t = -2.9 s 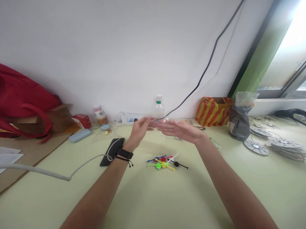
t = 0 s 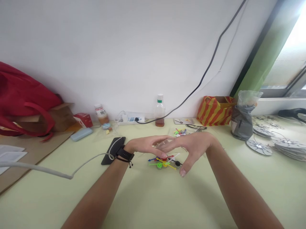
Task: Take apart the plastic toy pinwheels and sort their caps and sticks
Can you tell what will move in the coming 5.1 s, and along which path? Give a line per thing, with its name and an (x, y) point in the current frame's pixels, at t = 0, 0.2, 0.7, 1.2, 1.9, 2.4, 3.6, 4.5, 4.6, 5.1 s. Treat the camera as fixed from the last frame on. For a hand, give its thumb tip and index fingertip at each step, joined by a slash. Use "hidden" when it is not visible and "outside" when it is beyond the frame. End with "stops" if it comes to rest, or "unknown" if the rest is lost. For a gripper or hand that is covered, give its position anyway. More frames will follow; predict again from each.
small clear plastic bag: (162, 144) (163, 141) (161, 132) (155, 126) (158, 131) (156, 133) (153, 137) (156, 144) stops
blue plastic spinner stick: (157, 158) (157, 158) (157, 158) (157, 158) (168, 139) (169, 122) (153, 137) (159, 146) stops
red plastic spinner stick: (164, 159) (164, 159) (164, 159) (164, 159) (164, 159) (164, 159) (164, 159) (166, 144) (169, 134) (168, 128)
left hand: (166, 159)/(177, 140) (167, 153)/(177, 137) (159, 138)/(165, 130) (150, 127)/(157, 124) (150, 132)/(157, 128) (152, 134)/(160, 131) (154, 130)/(160, 133) (158, 143)/(158, 137) (158, 144)/(157, 136) (159, 148)/(160, 142)
right hand: (185, 180)/(156, 160) (181, 168)/(162, 155) (171, 130)/(168, 132) (169, 141)/(168, 143) (173, 137)/(173, 137) (180, 122)/(177, 120) (174, 129)/(171, 131) (162, 141)/(163, 143) (166, 130)/(166, 132) (162, 132)/(162, 132)

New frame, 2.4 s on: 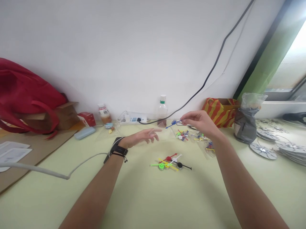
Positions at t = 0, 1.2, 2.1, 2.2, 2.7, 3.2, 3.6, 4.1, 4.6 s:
small clear plastic bag: (159, 134) (156, 138) (159, 145) (159, 143) (159, 145) stops
blue plastic spinner stick: (174, 122) (157, 137) (163, 146) (162, 145) (161, 146) (160, 148) stops
red plastic spinner stick: (168, 159) (168, 159) (169, 145) (173, 134) (172, 129) (167, 121) (172, 119) (162, 132) (160, 144)
left hand: (155, 135)/(163, 131) (157, 130)/(162, 134) (161, 143)/(161, 137) (160, 144)/(159, 137) (162, 148)/(163, 142) stops
right hand: (183, 123)/(181, 121) (177, 130)/(174, 131) (166, 142)/(167, 143) (170, 130)/(169, 133) (165, 133)/(166, 133) (168, 121)/(166, 127) (175, 116)/(172, 118) (166, 127)/(164, 129) (163, 130)/(165, 138)

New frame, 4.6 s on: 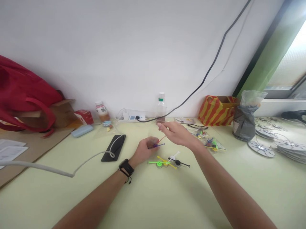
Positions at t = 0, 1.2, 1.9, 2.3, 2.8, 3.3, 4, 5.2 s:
blue plastic spinner stick: (155, 146) (157, 148) (155, 145) (158, 148) (160, 149) (161, 149) (161, 151) hidden
red plastic spinner stick: (157, 142) hidden (151, 145) (155, 148) (157, 148) (158, 149) hidden (155, 142)
white plastic spinner stick: (173, 158) (173, 158) (172, 137) (167, 120) (164, 134) (160, 146) hidden (155, 142)
green plastic spinner stick: (160, 164) (160, 164) (160, 164) (160, 164) (160, 164) (160, 164) (160, 164) (158, 156)
left hand: (160, 148)/(159, 141) (161, 147)/(159, 141) (160, 148)/(158, 140) (163, 152)/(161, 144) (164, 152)/(162, 145) (163, 152)/(162, 145) (163, 153)/(162, 149) (160, 146)/(160, 142)
right hand: (160, 128)/(163, 136) (176, 138)/(174, 138) (177, 136)/(174, 138) (171, 118)/(167, 119) (166, 131)/(163, 134) (164, 138)/(164, 140) (164, 146)/(162, 149) (167, 159)/(167, 159)

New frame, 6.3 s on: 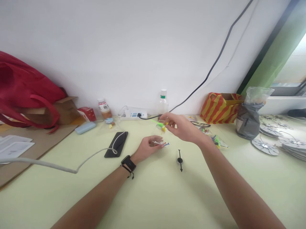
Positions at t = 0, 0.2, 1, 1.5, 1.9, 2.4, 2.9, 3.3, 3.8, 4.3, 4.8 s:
small clear plastic bag: (158, 144) (158, 143) (159, 143) (158, 143) (157, 143) (157, 140) (158, 143) (160, 142) (161, 142) (163, 137) (161, 143)
green plastic spinner stick: (161, 125) (161, 124) (156, 136) (155, 141) (155, 141) (153, 140) (155, 142) (156, 142) (158, 140) (158, 137) (158, 142)
yellow plastic spinner stick: (164, 129) (163, 139) (163, 140) (161, 136) (160, 132) (158, 127) (164, 136) (161, 142) (162, 140) (164, 137) (162, 143)
left hand: (164, 146)/(163, 140) (164, 147)/(164, 139) (165, 147)/(164, 142) (166, 147)/(164, 142) (165, 148)/(165, 142) (163, 143)/(161, 139) (165, 148)/(162, 143) (165, 146)/(163, 142) (164, 147)/(163, 141) (163, 145)/(161, 134) (165, 147)/(164, 143)
right hand: (168, 126)/(161, 122) (170, 123)/(163, 118) (159, 129)/(158, 131) (157, 138)/(161, 140) (157, 138)/(160, 139) (160, 122)/(159, 125) (157, 137)/(165, 140) (165, 138)/(166, 138) (164, 133)/(164, 134) (166, 130)/(166, 133) (164, 141)/(161, 137)

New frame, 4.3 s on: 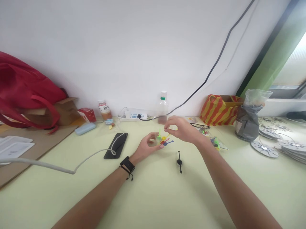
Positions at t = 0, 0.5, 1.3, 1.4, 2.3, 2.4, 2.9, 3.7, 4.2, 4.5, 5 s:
small clear plastic bag: (163, 138) (162, 144) (162, 146) (162, 146) (157, 141) (157, 142) (158, 145) stops
blue plastic spinner stick: (165, 144) (165, 148) (166, 150) (166, 150) (161, 145) (161, 145) (163, 148) stops
green plastic spinner stick: (159, 139) (158, 144) (159, 146) (159, 145) (153, 141) (153, 141) (155, 144) stops
yellow plastic spinner stick: (164, 139) (162, 144) (164, 147) (163, 147) (157, 141) (157, 141) (159, 146) stops
black plastic spinner stick: (179, 162) (179, 162) (179, 162) (179, 162) (177, 162) (176, 161) (166, 119) (161, 135) (163, 143) (163, 137) (162, 132)
left hand: (163, 146)/(161, 136) (165, 149)/(164, 144) (166, 151)/(165, 145) (166, 151)/(164, 146) (163, 146)/(160, 137) (163, 147)/(160, 138) (165, 151)/(161, 143) (165, 150)/(161, 147) (166, 148)/(164, 145) stops
right hand: (166, 132)/(166, 135) (164, 142)/(162, 138) (164, 143)/(163, 141) (164, 142)/(163, 140) (181, 169)/(178, 162) (180, 167)/(177, 161) (165, 124)/(167, 122) (161, 132)/(167, 140) (160, 141)/(160, 144) (163, 135)/(164, 137) (165, 130)/(164, 132)

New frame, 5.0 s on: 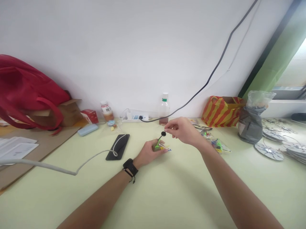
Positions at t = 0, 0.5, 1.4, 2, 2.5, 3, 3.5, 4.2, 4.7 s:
green plastic spinner stick: (157, 148) (157, 147) (157, 147) (157, 147) (157, 147) (157, 147) (157, 147) (156, 148) (157, 140)
black plastic spinner stick: (164, 134) (165, 135) (163, 139) (163, 140) (164, 143) (167, 138) (163, 143) (163, 144) (161, 139)
left hand: (167, 151)/(165, 145) (167, 151)/(165, 145) (168, 151)/(164, 148) (168, 150)/(166, 146) (168, 150)/(165, 149) (168, 151)/(166, 147) (168, 151)/(165, 148) (167, 150)/(167, 146) (163, 142)/(163, 141)
right hand: (167, 131)/(166, 133) (168, 133)/(170, 135) (170, 136)/(164, 140) (171, 135)/(169, 140) (170, 138)/(175, 144) (172, 136)/(174, 142) (164, 134)/(171, 142) (163, 140)/(175, 146) (168, 124)/(169, 121)

